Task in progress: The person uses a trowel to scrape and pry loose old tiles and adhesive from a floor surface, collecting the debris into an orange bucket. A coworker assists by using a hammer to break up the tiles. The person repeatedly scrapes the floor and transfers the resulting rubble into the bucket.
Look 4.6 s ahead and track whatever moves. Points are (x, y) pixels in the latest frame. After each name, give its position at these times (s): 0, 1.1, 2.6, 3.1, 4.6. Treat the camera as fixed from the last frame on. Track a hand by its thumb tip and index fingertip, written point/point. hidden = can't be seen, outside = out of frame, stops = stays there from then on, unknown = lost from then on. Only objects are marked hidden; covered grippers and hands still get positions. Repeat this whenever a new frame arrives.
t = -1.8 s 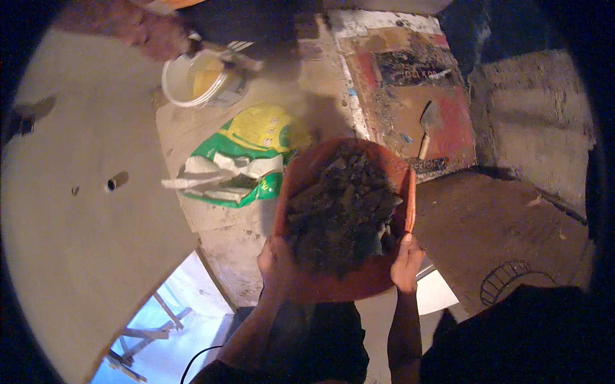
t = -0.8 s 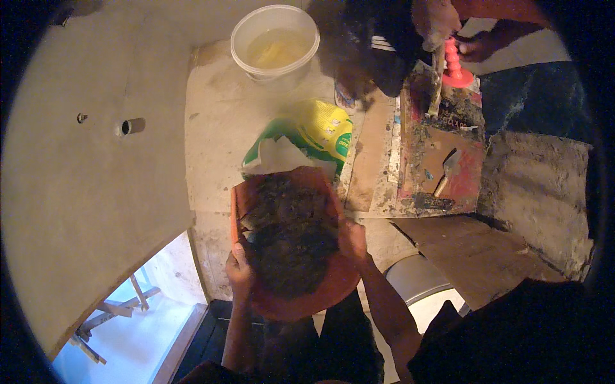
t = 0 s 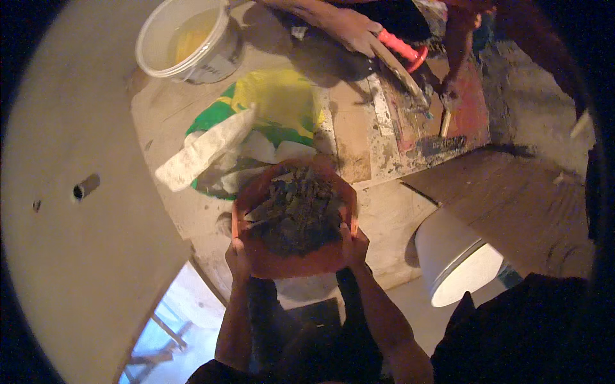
green, yellow and white sack: (252, 132) (237, 143) (256, 124) (249, 132) (240, 159)
left hand: (239, 236)/(247, 236) (222, 183)/(210, 176) (194, 86)/(198, 89) (199, 151)/(211, 157) (196, 128)/(199, 146)
right hand: (344, 223)/(344, 227) (285, 115)/(296, 105) (340, 127)/(334, 135) (297, 116)/(313, 108) (267, 121)/(283, 103)

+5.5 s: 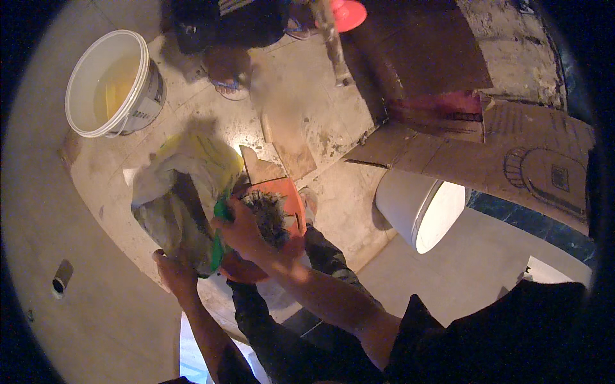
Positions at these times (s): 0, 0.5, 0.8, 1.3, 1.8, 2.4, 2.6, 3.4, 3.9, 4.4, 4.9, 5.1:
orange plastic basin: (272, 221) (272, 221) (272, 221) (272, 221) (272, 221) (272, 221) (272, 221) (265, 230) (268, 234) (292, 260) (236, 300) (234, 309)
green, yellow and white sack: (187, 202) (194, 208) (184, 207) (189, 207) (183, 214) (182, 203) (179, 200) (184, 163) stops
pile of tile rubble: (267, 216) (267, 216) (267, 216) (267, 216) (267, 216) (267, 216) (267, 216) (263, 224) (265, 230) (285, 257) (220, 306) (214, 309)
left hand: (179, 244)/(163, 248) (159, 241)/(163, 240) (184, 260)/(182, 275) (192, 264)/(194, 251) (172, 256)/(159, 271) (154, 236)/(124, 236) (147, 230)/(119, 220) (230, 265)/(228, 265) (237, 267)/(236, 267) (248, 327)/(251, 323) (212, 334)/(191, 325) (209, 322)/(172, 308)
right hand: (209, 223)/(223, 206) (251, 198)/(253, 197) (232, 217)/(246, 207) (224, 226)/(225, 214) (238, 189)/(250, 169) (189, 155)/(203, 135) (170, 141)/(170, 125) (301, 215)/(301, 214) (303, 231)/(302, 235) (361, 270)/(354, 271) (286, 302)/(306, 292) (263, 295)/(289, 287)

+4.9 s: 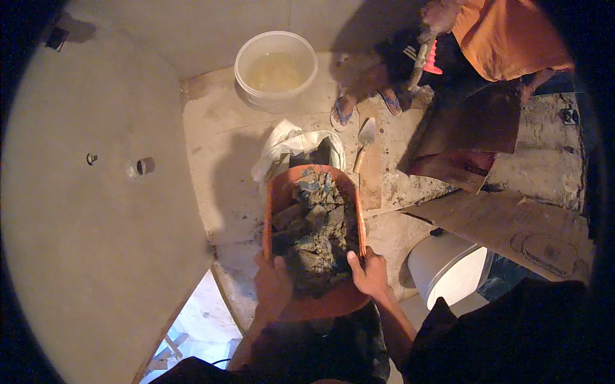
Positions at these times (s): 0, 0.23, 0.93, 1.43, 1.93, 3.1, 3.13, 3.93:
orange plastic basin: (315, 240) (307, 246) (323, 226) (319, 224) (316, 215) (311, 219) (310, 219) (247, 283)
pile of tile rubble: (313, 230) (306, 231) (315, 219) (312, 210) (307, 192) (308, 161) stops
left hand: (281, 257)/(262, 248) (284, 247)/(260, 226) (286, 205)/(267, 181) (278, 189)/(263, 167) (273, 185)/(261, 171) (238, 202)/(240, 195) (239, 200)/(240, 193) (171, 263)/(179, 257)
right hand: (350, 252)/(360, 259) (340, 240)/(351, 251) (335, 187)/(341, 199) (339, 182)/(342, 181) (341, 178)/(345, 180) (381, 185)/(377, 194) (382, 184)/(378, 193) (335, 235)/(337, 242)

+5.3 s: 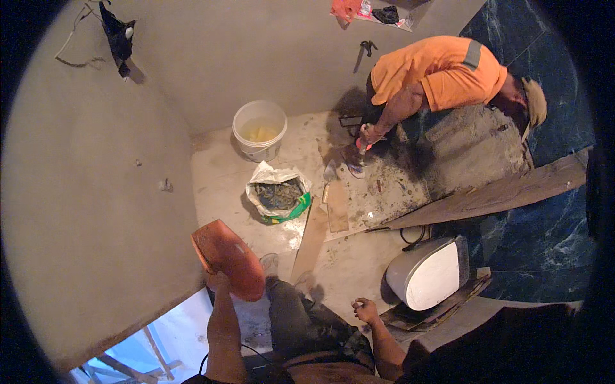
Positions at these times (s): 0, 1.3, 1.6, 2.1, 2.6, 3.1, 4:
orange plastic basin: (229, 259) (229, 225) (249, 227) (249, 232) (235, 226) (246, 219) (287, 224)
left hand: (221, 271)/(211, 268) (263, 243)/(261, 242) (283, 252)/(279, 253) (293, 262)/(290, 265) (287, 226)/(285, 230) (299, 225)/(299, 226) (311, 240)/(311, 240)
right hand: (351, 302)/(354, 301) (333, 324)/(334, 326) (366, 301)/(368, 300) (385, 257)/(388, 256) (383, 230)/(388, 225) (371, 293)/(372, 284) (377, 293)/(375, 292)

